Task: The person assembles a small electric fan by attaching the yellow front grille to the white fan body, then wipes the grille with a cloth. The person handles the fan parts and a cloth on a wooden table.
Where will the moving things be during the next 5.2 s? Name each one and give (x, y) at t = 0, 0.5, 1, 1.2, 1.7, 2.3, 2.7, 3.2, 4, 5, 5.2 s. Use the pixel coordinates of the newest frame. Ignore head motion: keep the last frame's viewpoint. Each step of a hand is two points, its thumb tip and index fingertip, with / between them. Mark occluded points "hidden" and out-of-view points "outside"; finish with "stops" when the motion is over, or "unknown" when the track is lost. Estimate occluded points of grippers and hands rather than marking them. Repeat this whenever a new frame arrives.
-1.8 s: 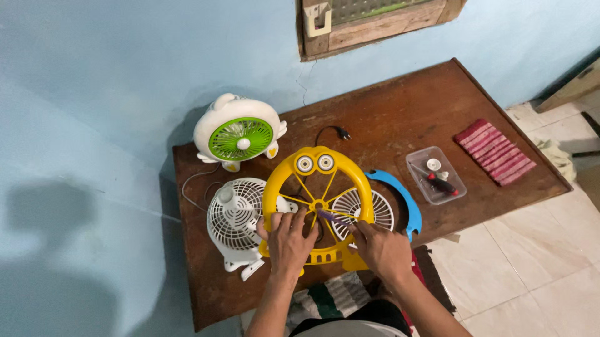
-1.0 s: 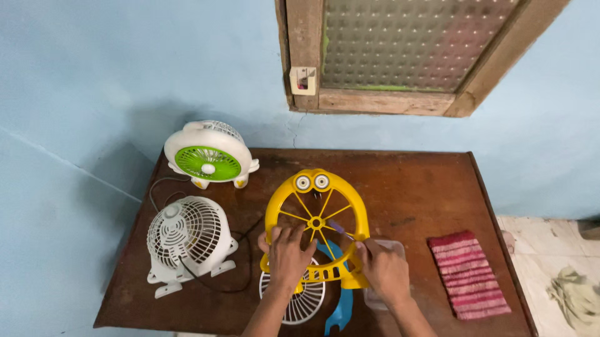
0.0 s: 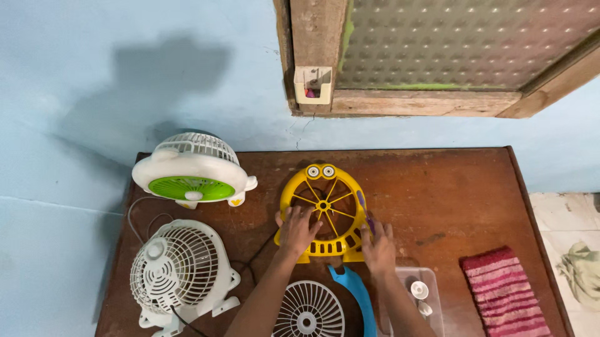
purple toothbrush: (367, 213) (377, 214) (386, 218) stops
red and pink striped cloth: (503, 295) (503, 295) (503, 295) (503, 295) (509, 303) (419, 310) (291, 287) (230, 236) (225, 235) (225, 303) (236, 314)
white fan body with blades: (180, 273) (180, 273) (180, 273) (180, 273) (180, 273) (180, 273) (180, 273) (177, 253) (171, 233) (151, 295) (159, 308)
left hand: (320, 224)/(312, 209) (339, 257)/(340, 244) (431, 279)/(439, 267) (486, 292)/(495, 278) (535, 323)/(546, 316) (413, 332)/(408, 312) outside/(246, 322) (149, 274)/(135, 257) (143, 251)/(132, 235) (96, 304)/(87, 283) outside/(102, 326)
right hand: (366, 230)/(371, 220) (380, 231)/(383, 227) (466, 266)/(468, 263) (514, 299)/(532, 289) (534, 319)/(534, 304) outside/(454, 317) (286, 313)/(285, 285) (219, 246)/(220, 231) (207, 238)/(207, 220) (209, 316)/(209, 296) (223, 325)/(222, 312)

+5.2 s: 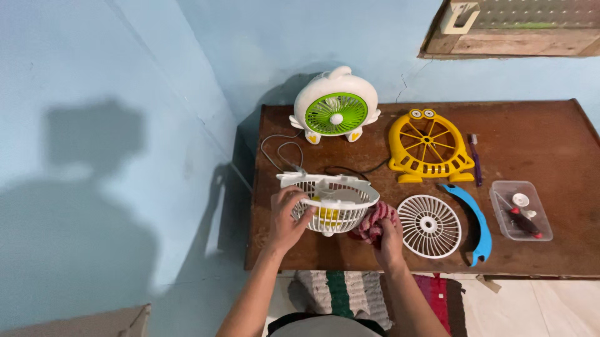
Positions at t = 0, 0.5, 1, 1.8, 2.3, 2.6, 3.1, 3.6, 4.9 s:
red and pink striped cloth: (374, 222) (380, 253) (380, 233) (360, 263) (378, 253) (334, 268) (329, 262) (353, 248) (323, 265)
white fan body with blades: (328, 202) (330, 214) (325, 216) (338, 212) (336, 210) (339, 212) (340, 212) (337, 214) (342, 217)
left hand: (312, 208)/(307, 198) (323, 261)/(317, 252) (320, 259)/(295, 251) (320, 249)/(298, 236) (326, 254)/(312, 240) (327, 258)/(310, 237) (323, 258)/(305, 237) (318, 259)/(300, 237) (317, 260)/(300, 237)
right hand: (381, 215)/(378, 206) (383, 247)/(380, 235) (372, 238)/(379, 222) (354, 271)/(354, 254) (371, 265)/(378, 244) (339, 270)/(333, 260) (328, 264)/(329, 255) (354, 253)/(352, 247) (326, 266)/(326, 259)

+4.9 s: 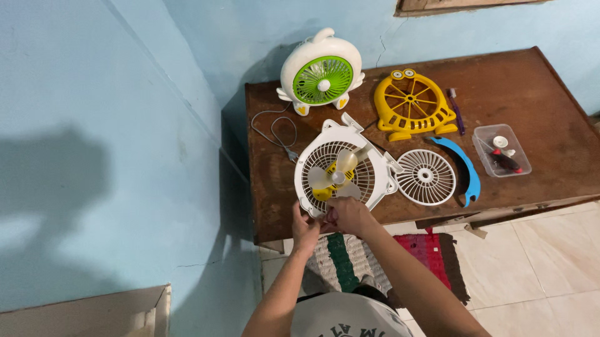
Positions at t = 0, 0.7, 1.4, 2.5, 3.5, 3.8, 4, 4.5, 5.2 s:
red and pink striped cloth: (330, 218) (323, 212) (331, 207) (344, 214) (344, 215) (357, 219) (366, 212) (339, 223) hidden
left hand: (322, 216)/(303, 198) (313, 216)/(298, 197) (305, 205)/(290, 189) (317, 208)/(305, 194) (317, 208)/(305, 193) (311, 204)/(301, 190) (311, 203)/(299, 191) (336, 224)/(332, 210) (340, 221)/(334, 205)
right hand: (333, 218)/(331, 212) (322, 220)/(322, 205) (331, 207)/(329, 200) (336, 226)/(344, 212) (345, 216)/(347, 214) (357, 222)/(357, 217) (366, 215)/(365, 207) (342, 223)/(337, 215) (359, 215)/(359, 212)

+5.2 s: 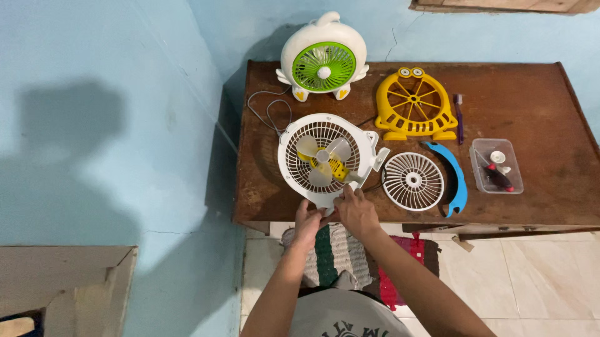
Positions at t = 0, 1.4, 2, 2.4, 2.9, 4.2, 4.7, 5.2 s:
red and pink striped cloth: hidden (354, 188) (353, 190) (352, 191) (352, 208) (325, 204) (331, 210) (320, 217)
white fan body with blades: (323, 157) (326, 164) (329, 161) (326, 158) (316, 149) (344, 158) (344, 158) (339, 156)
left hand: (322, 212)/(319, 196) (313, 203)/(315, 198) (312, 199)/(312, 192) (306, 193)/(302, 185) (295, 179)/(292, 168) (306, 187)/(303, 187) (308, 188)/(304, 186) (311, 189)/(307, 182)
right hand: (340, 209)/(340, 207) (355, 190)/(356, 183) (345, 198)/(350, 193) (352, 197)/(353, 184) (353, 200)/(353, 193) (320, 203)/(323, 194) (331, 208)/(329, 201) (325, 218)/(322, 209)

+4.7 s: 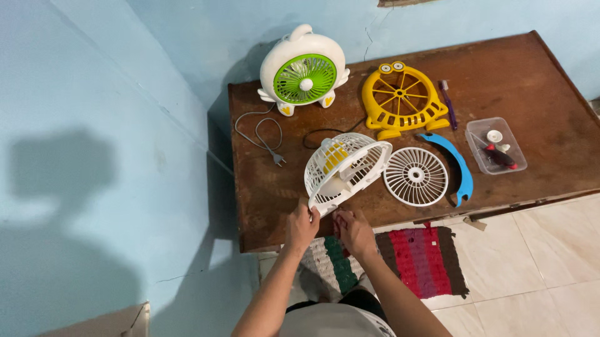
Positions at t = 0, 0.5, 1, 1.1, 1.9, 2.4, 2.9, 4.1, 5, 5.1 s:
red and pink striped cloth: (341, 224) (331, 232) (334, 219) (333, 217) (336, 208) (334, 198) (343, 200) (348, 221) (350, 205) (348, 204)
white fan body with blades: (345, 169) (339, 169) (324, 160) (328, 166) (332, 176) (333, 176) (332, 176) (323, 177) stops
left hand: (314, 206)/(309, 205) (318, 207)/(312, 200) (309, 201)/(305, 198) (308, 202)/(303, 199) (298, 210)/(294, 208) (298, 210)/(295, 207) (297, 211)/(294, 208) (287, 208)/(280, 202) stops
right hand: (340, 221)/(337, 214) (337, 232)/(332, 225) (338, 220)/(333, 212) (334, 226)/(327, 217) (334, 210)/(333, 201) (324, 202)/(330, 194) (332, 208)/(333, 195) (345, 237)/(345, 218) (329, 217)/(323, 206) (328, 221)/(321, 208)

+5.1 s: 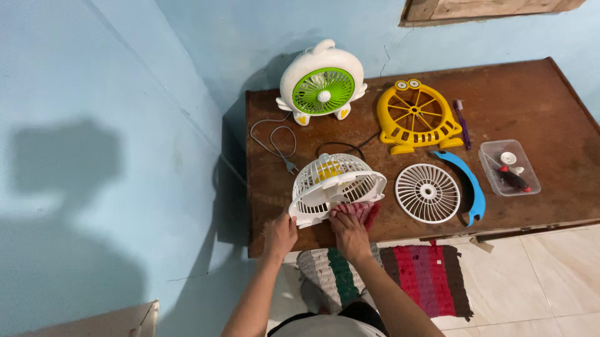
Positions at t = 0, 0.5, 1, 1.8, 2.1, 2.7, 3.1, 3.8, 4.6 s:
red and pink striped cloth: (359, 213) (374, 207) (374, 225) (380, 228) (385, 231) (375, 221) (372, 223) (362, 219) (371, 219)
left hand: (296, 218)/(294, 209) (295, 216)/(293, 210) (292, 212)/(288, 210) (291, 227)/(286, 219) (335, 241)/(342, 227) (337, 231)/(342, 205) (332, 228)/(341, 207) stops
right hand: (338, 230)/(332, 217) (370, 221)/(367, 209) (361, 237)/(357, 224) (363, 233)/(368, 221) (355, 224)/(360, 211) (355, 226)/(360, 214) (359, 228)/(360, 213) (374, 214)/(383, 208) (383, 225)/(387, 217)

